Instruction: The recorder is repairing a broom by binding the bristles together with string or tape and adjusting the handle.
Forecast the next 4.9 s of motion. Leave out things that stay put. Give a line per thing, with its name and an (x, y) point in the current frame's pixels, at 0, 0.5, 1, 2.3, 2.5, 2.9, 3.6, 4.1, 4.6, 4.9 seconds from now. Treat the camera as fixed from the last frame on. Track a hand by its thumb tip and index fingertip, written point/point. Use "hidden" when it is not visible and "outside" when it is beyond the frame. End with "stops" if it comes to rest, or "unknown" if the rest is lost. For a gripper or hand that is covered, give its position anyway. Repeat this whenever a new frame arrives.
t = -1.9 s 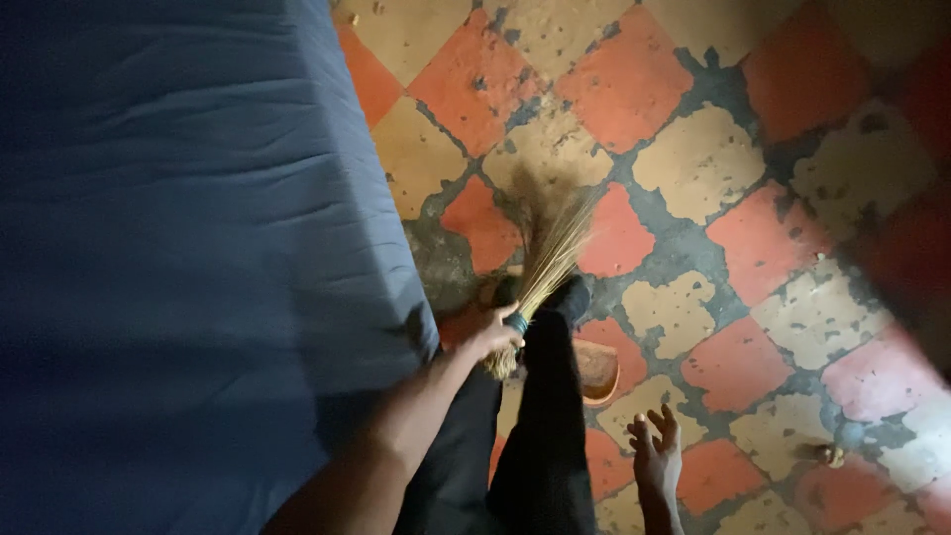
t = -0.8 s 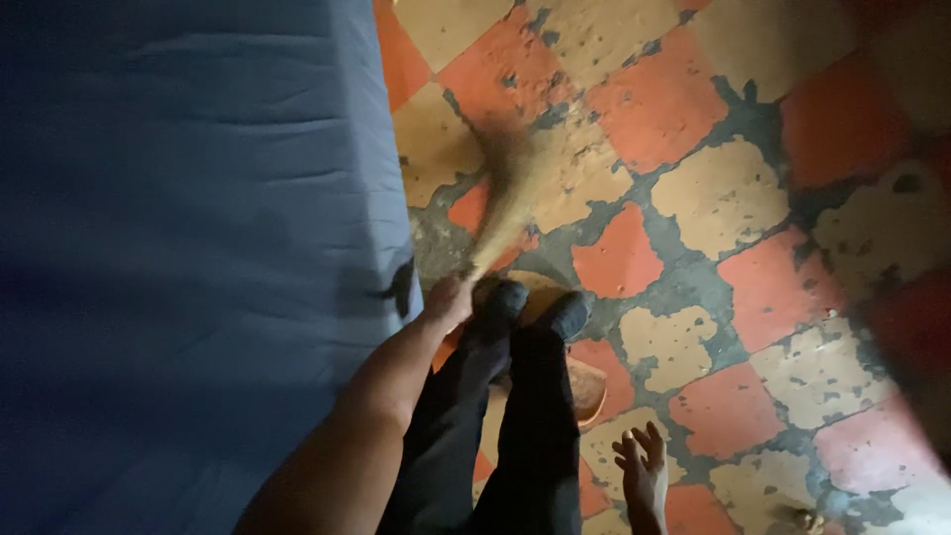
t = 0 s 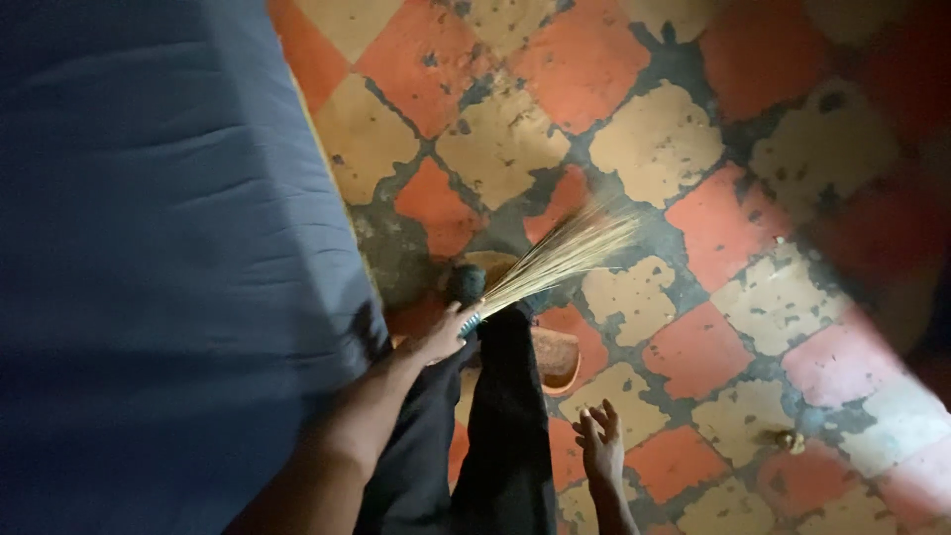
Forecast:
straw hand broom with teal binding: (532, 275) (365, 190) (547, 262) (498, 234) (390, 182) (465, 184) (469, 200) (308, 126) (270, 95) outside
left hand: (460, 338)/(478, 299) (400, 249)/(370, 221) (466, 309)/(489, 262) (451, 316)/(450, 275) (407, 258)/(385, 225) (460, 257)/(449, 219) (439, 272)/(441, 232) (337, 184)/(315, 159) (301, 141)/(280, 122) outside
right hand: (591, 412)/(607, 401) (594, 421)/(612, 410) (594, 420)/(610, 407) (604, 413)/(613, 405) (596, 409)/(605, 399) (592, 398)/(601, 385) (592, 398)/(611, 394) (559, 333)/(581, 323) (490, 260)/(513, 248) (499, 261)/(524, 251)

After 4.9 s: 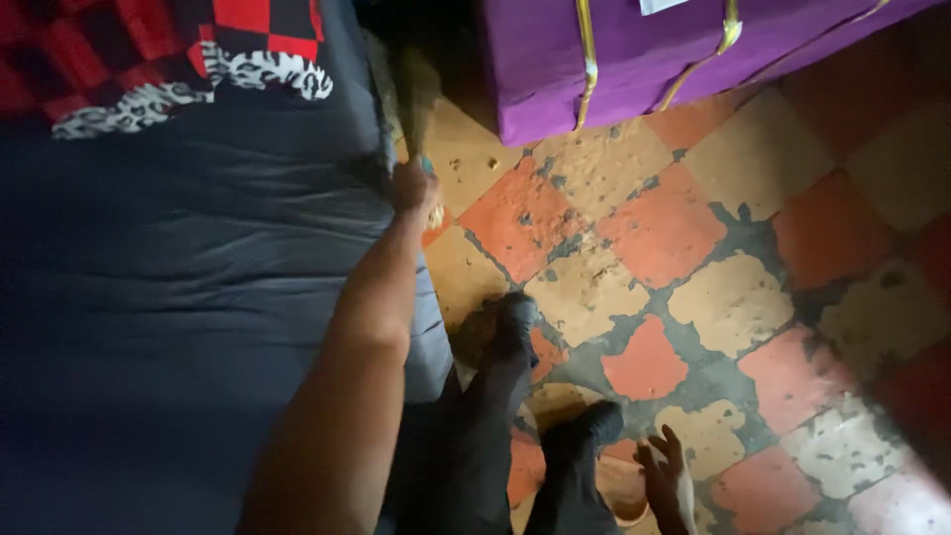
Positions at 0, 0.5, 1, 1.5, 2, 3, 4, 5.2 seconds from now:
straw hand broom with teal binding: (419, 134) (460, 232) (519, 239) (575, 271) (498, 281) (530, 241) (536, 300) (570, 201)
left hand: (429, 170)/(421, 158) (442, 284)/(433, 255) (485, 282)/(485, 254) (553, 313)/(551, 283) (526, 339)/(519, 313) (544, 308)/(533, 289) (520, 383)/(502, 339) (565, 254)/(560, 234)
right hand: (643, 437)/(662, 422) (635, 462)/(651, 451) (626, 476)/(640, 467) (629, 491)/(643, 480) (644, 499)/(659, 487) (530, 330)/(534, 321) (509, 405)/(517, 396) (549, 272)/(554, 274)

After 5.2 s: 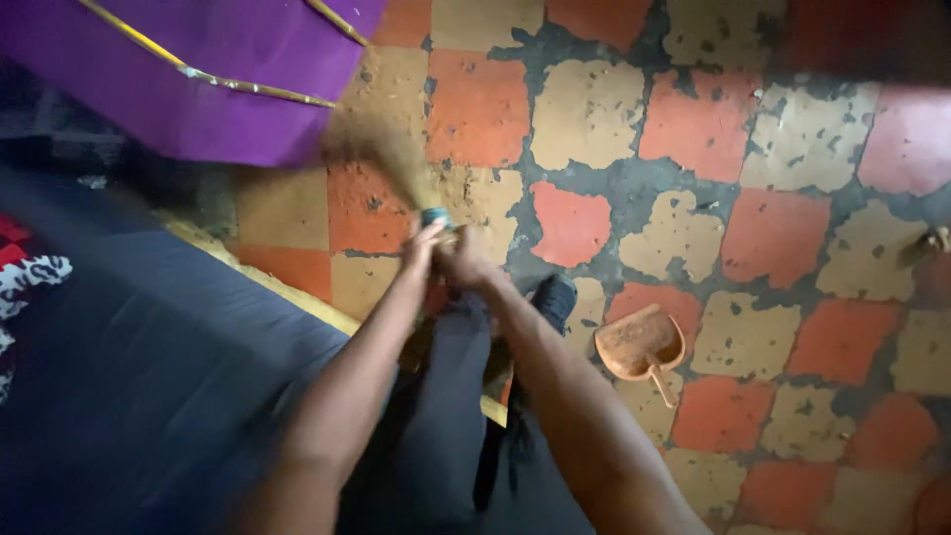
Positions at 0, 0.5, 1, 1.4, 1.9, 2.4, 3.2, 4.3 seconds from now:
straw hand broom with teal binding: (404, 181) (632, 219) (417, 158) (611, 187) (425, 129) (624, 173) (449, 192) (508, 248)
left hand: (442, 221)/(432, 206) (590, 287)/(588, 248) (447, 213)/(439, 199) (590, 248)/(583, 215) (447, 214)/(426, 186) (599, 229)/(601, 209) (480, 256)/(464, 233) (525, 299)/(512, 279)
right hand: (439, 249)/(452, 242) (569, 299)/(598, 302) (441, 231)/(465, 221) (573, 252)/(579, 257) (447, 229)/(468, 212) (583, 229)/(582, 234) (481, 267)/(490, 261) (522, 320)/(531, 315)

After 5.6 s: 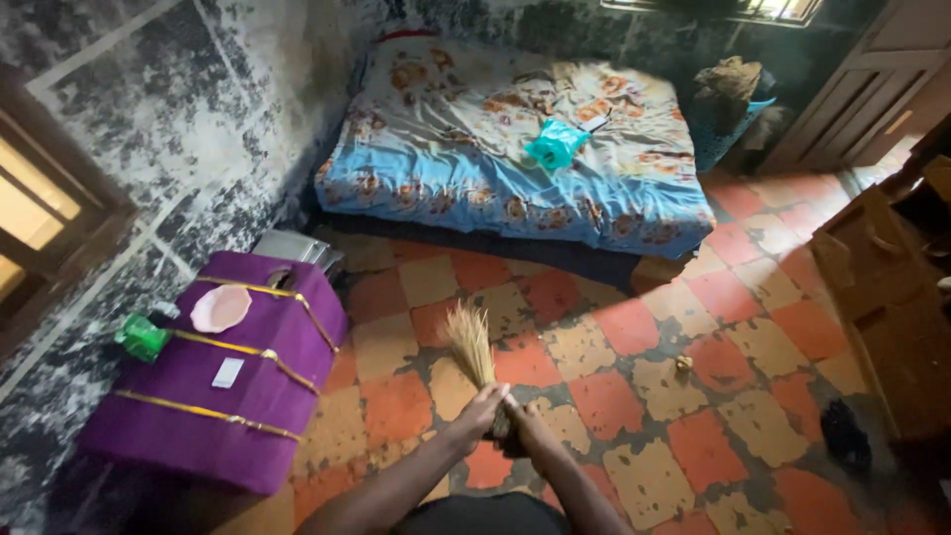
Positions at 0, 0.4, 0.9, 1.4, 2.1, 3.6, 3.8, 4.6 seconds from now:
straw hand broom with teal binding: (481, 369) (478, 346) (475, 335) (467, 351) (473, 351) (472, 361) (472, 361) (464, 367)
left hand: (502, 387)/(511, 392) (500, 372)/(507, 371) (499, 359)/(505, 355) (490, 367)/(495, 361) (494, 370)/(499, 365) (489, 378)/(495, 372) stops
right hand: (509, 399)/(508, 416) (505, 382)/(498, 394) (495, 388)/(488, 401) (498, 382)/(486, 402) (505, 384)/(497, 398) (499, 388)/(493, 409) (499, 387)/(494, 410) (492, 394)/(481, 413)

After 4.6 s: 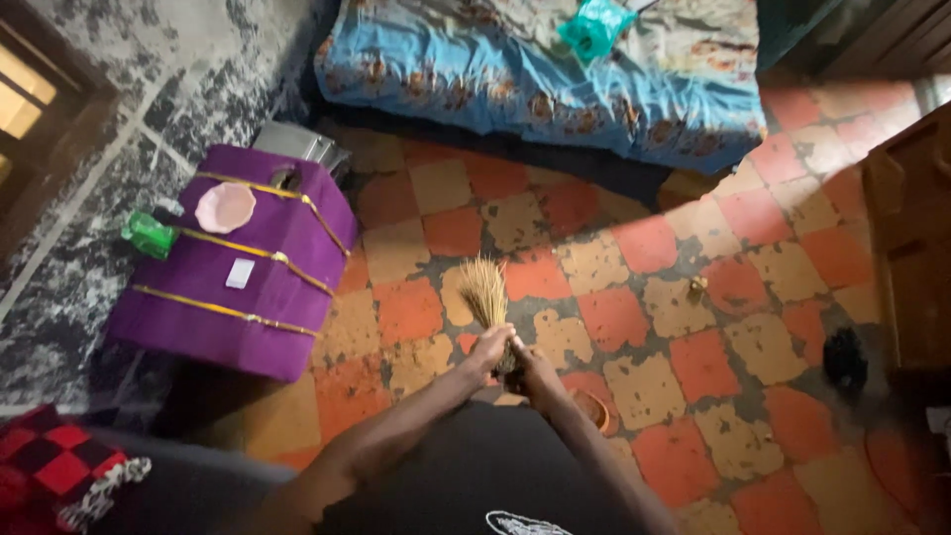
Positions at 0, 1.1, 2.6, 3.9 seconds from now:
straw hand broom with teal binding: (492, 315) (498, 321) (515, 270) (559, 273)
left hand: (508, 330)/(515, 327) (511, 340)/(516, 334) (530, 284)/(519, 255) (394, 258)/(435, 266)
right hand: (518, 340)/(506, 358) (522, 351)/(510, 358) (513, 284)/(527, 255) (533, 319)/(521, 327)

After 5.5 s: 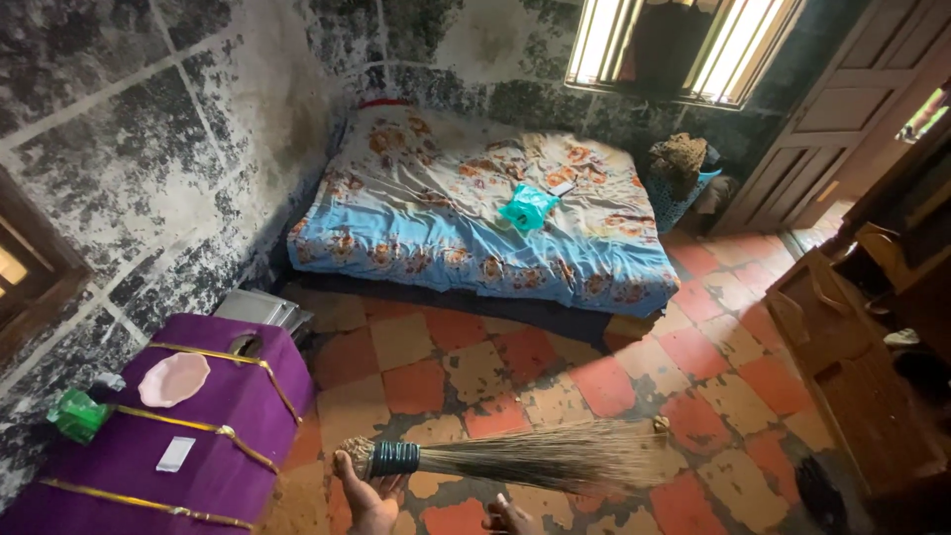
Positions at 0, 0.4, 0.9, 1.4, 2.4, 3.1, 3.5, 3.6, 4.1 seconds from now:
straw hand broom with teal binding: (490, 458) (490, 464) (481, 477) (477, 496) (447, 512) (384, 505) (344, 512) (346, 515) (346, 530)
left hand: (337, 454)/(365, 449) (337, 456)/(371, 447) (346, 464)/(368, 461) (352, 473)/(369, 471) (394, 466)/(392, 460) (507, 500)/(481, 447) (515, 529)/(488, 494) (514, 531)/(487, 501) outside/(492, 506)

